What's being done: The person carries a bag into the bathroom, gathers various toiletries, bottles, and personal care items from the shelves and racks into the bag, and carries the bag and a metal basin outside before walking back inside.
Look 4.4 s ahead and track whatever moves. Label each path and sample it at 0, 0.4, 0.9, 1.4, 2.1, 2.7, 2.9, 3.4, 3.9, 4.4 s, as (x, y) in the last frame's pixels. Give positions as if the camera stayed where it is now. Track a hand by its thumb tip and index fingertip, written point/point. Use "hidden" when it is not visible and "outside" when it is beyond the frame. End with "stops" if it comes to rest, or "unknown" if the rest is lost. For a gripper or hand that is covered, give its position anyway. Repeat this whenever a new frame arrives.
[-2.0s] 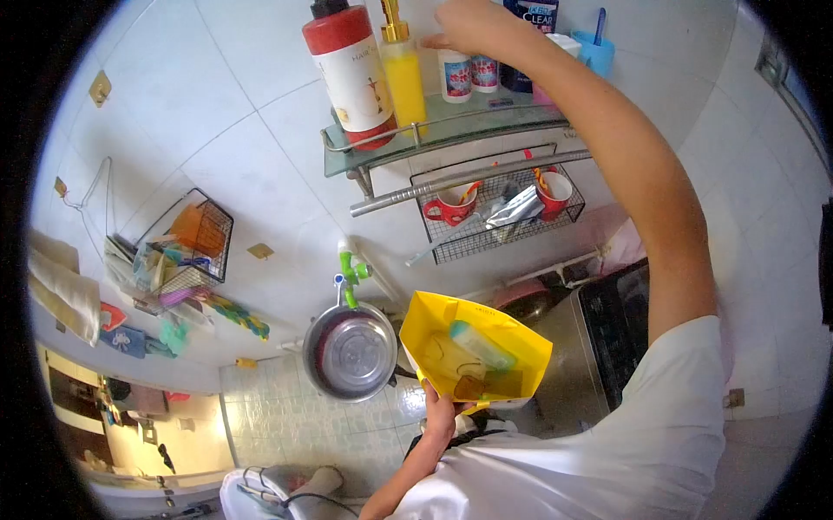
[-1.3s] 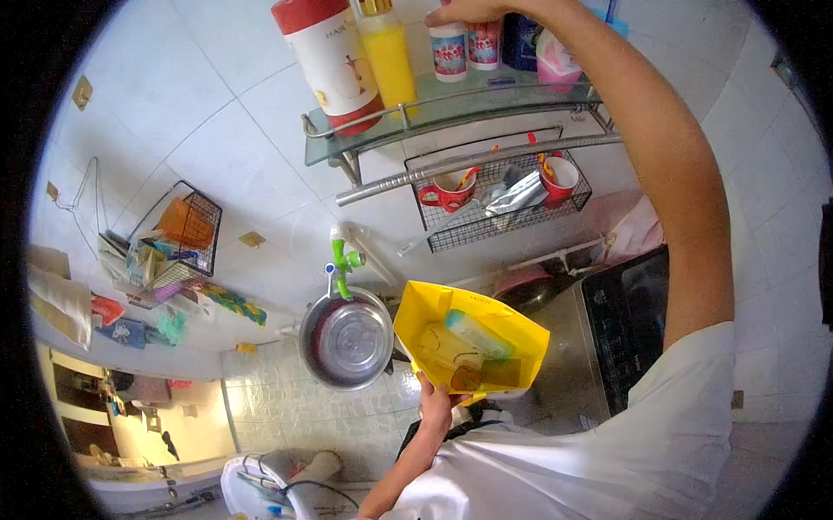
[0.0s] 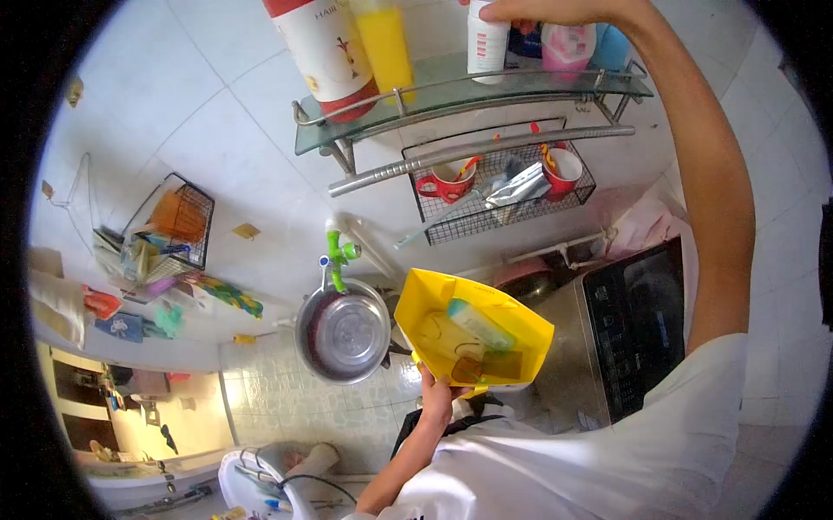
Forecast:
right hand: (493, 13)/outside (490, 15)/outside (492, 18)/(478, 3) (501, 17)/(484, 4) (501, 18)/(485, 5) (496, 17)/(483, 7) (497, 19)/(482, 6) (494, 17)/(480, 6) (475, 18)/outside (370, 43)/outside

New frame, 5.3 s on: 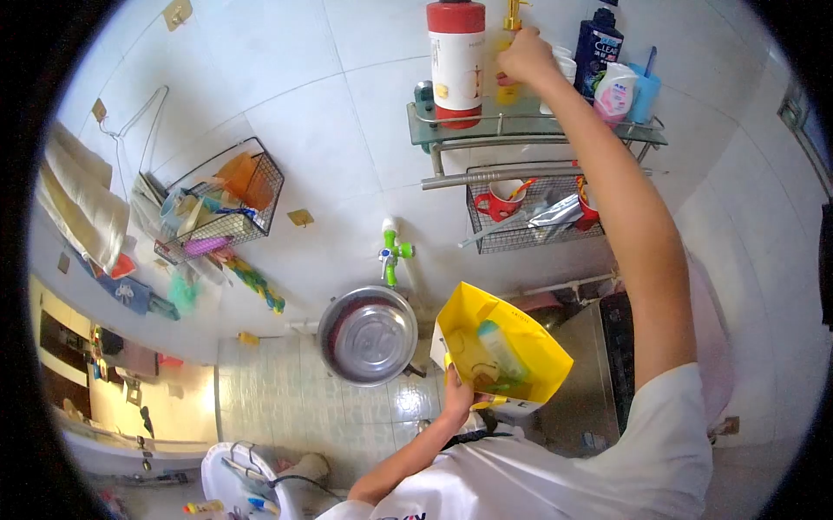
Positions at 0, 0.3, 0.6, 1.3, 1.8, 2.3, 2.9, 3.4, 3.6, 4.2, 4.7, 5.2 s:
large red and white pump bottle: (457, 62) (457, 62) (455, 65) (703, 252) (675, 325) (679, 331) (684, 340) stops
small white bottle with blue and pink label: (561, 78) (561, 78) (561, 78) (561, 78) (561, 78) (561, 78) (595, 99) (681, 378) (680, 371) stops
pink and white ABC bottle: (614, 94) (614, 94) (614, 94) (614, 94) (614, 94) (614, 94) (614, 94) (614, 94) (614, 94) (614, 94) (651, 102) (659, 383)
right hand: (504, 53)/(526, 39) (505, 48)/(538, 27) (430, 47)/(479, 19) (709, 240)/(720, 216) (676, 318)/(695, 317) (678, 323)/(694, 322) (590, 108)/(607, 101) (676, 374)/(686, 375) (676, 369)/(686, 370) (666, 254)/(688, 238) (649, 97)/(670, 92) (657, 379)/(668, 378)

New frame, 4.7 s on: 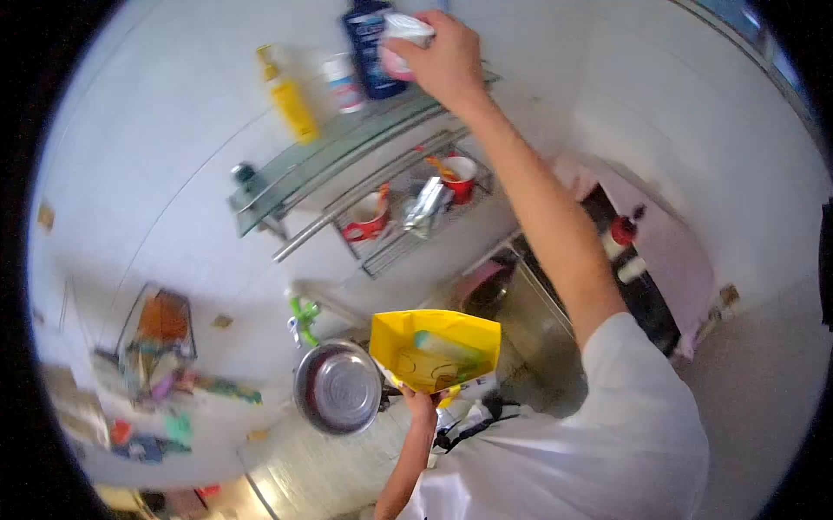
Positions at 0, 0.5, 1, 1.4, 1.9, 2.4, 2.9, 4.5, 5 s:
pink and white ABC bottle: (404, 47) (607, 295) (615, 277) hidden hidden hidden (616, 276) stops
blue mug with toothbrush: (443, 52) (443, 52) (443, 52) (443, 52) (450, 35) (586, 246) (667, 318) (654, 281) (654, 281)
dark blue Clear shampoo bottle: (372, 49) (372, 49) (372, 49) (372, 49) (372, 49) (372, 49) (372, 49) (564, 65) (639, 178)
right hand: (395, 45)/(424, 21) (605, 291)/(616, 283) (612, 276)/(629, 268) (525, 141)/(545, 116) (430, 33)/(467, 15) (587, 279)/(604, 211) (661, 321)/(685, 306) (591, 8)/outside (645, 171)/(655, 160)

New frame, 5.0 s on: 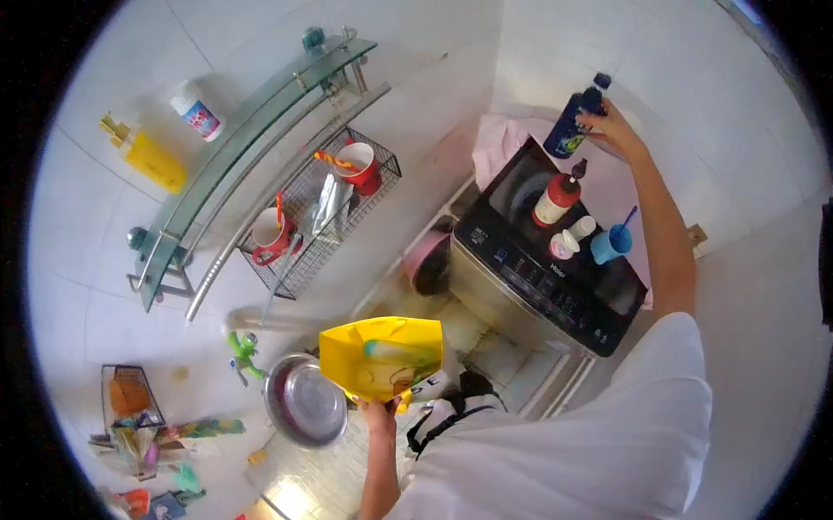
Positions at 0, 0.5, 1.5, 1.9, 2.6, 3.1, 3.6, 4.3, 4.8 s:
yellow tote bag: (381, 359) (378, 356) (369, 355) (379, 349) (380, 352) (373, 357) (380, 352) (384, 352) (395, 370)
yellow pump bottle: (152, 160) (152, 160) (152, 160) (152, 160) (152, 160) (144, 153) (552, 271) (626, 277) (621, 281)
small white bottle with blue and pink label: (197, 113) (197, 113) (196, 109) (473, 227) (603, 259) (596, 265) stops
dark blue Clear shampoo bottle: (575, 122) (563, 153) (556, 143) stops
left hand: (378, 390)/(367, 381) (375, 385)/(370, 380) (368, 388)/(361, 380) (372, 383)/(357, 371) (370, 381)/(365, 374) (366, 384)/(358, 377) (373, 385)/(361, 373) (379, 395)/(372, 380) (400, 411)/(384, 396)
right hand: (582, 112)/(594, 97) (567, 158)/(568, 136) (174, 131)/(201, 96) (460, 265)/(476, 221) (587, 266)/(606, 262) (121, 179)/(141, 134) (553, 285)/(574, 250) (623, 277)/(636, 272) (506, 355)/(520, 339)

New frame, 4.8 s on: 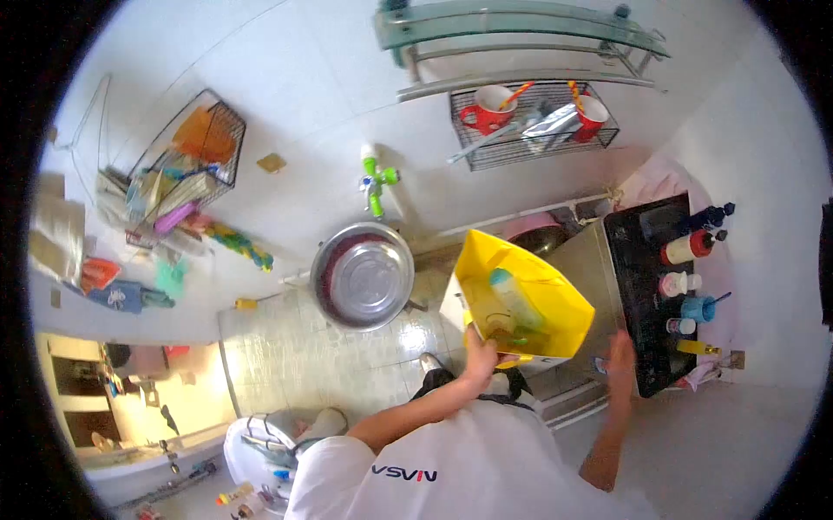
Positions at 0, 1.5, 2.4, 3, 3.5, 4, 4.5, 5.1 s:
yellow tote bag: (517, 299) (261, 394) (231, 343) (225, 335) stops
cream squeeze tube: hidden (159, 191) (159, 191) (159, 190) (133, 160) (162, 231) (166, 261) (252, 330)
left hand: (495, 339)/(486, 318) (278, 442)/(273, 424) (241, 385)/(243, 368) (234, 374)/(237, 357) stops
right hand: (616, 341)/(625, 338) (247, 330)/(244, 293) (160, 194)/(177, 178) (169, 189)/(173, 172) (132, 168)/(141, 162) (156, 215)/(145, 226) (152, 266)/(156, 250) (132, 236)/(127, 217)

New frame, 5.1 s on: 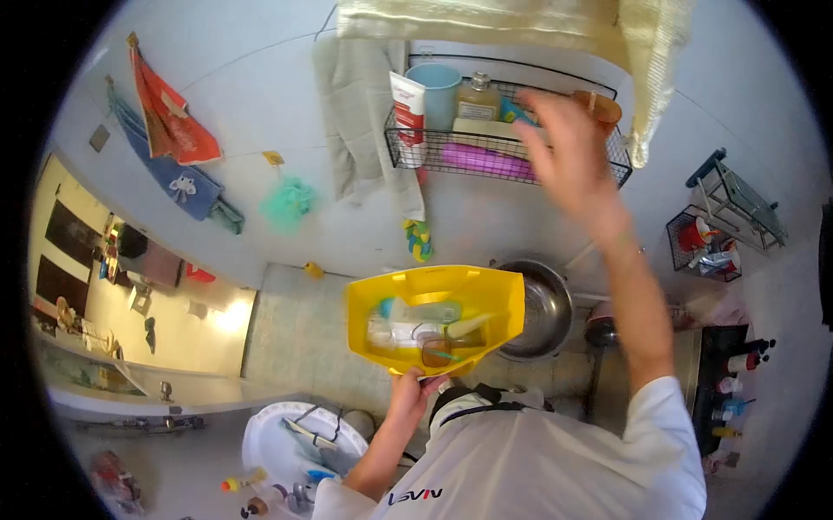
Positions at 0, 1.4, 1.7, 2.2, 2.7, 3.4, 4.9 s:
cream squeeze tube: (465, 326) (474, 317) (473, 315) (476, 315) (484, 316) stops
long cream squeeze tube: (492, 131) (573, 85) (592, 115) (584, 109) (583, 113) (583, 119) (517, 108)
blue and red toothpaste tube: (580, 164) (580, 164) (580, 164) (580, 164) (580, 164) (580, 164) (640, 135)
right hand: (517, 143)/(524, 114) (609, 110)/(611, 96) (617, 113)/(622, 84) (614, 104)/(619, 74) (590, 100)/(589, 76) (605, 118)/(607, 101) (646, 135)/(641, 120)

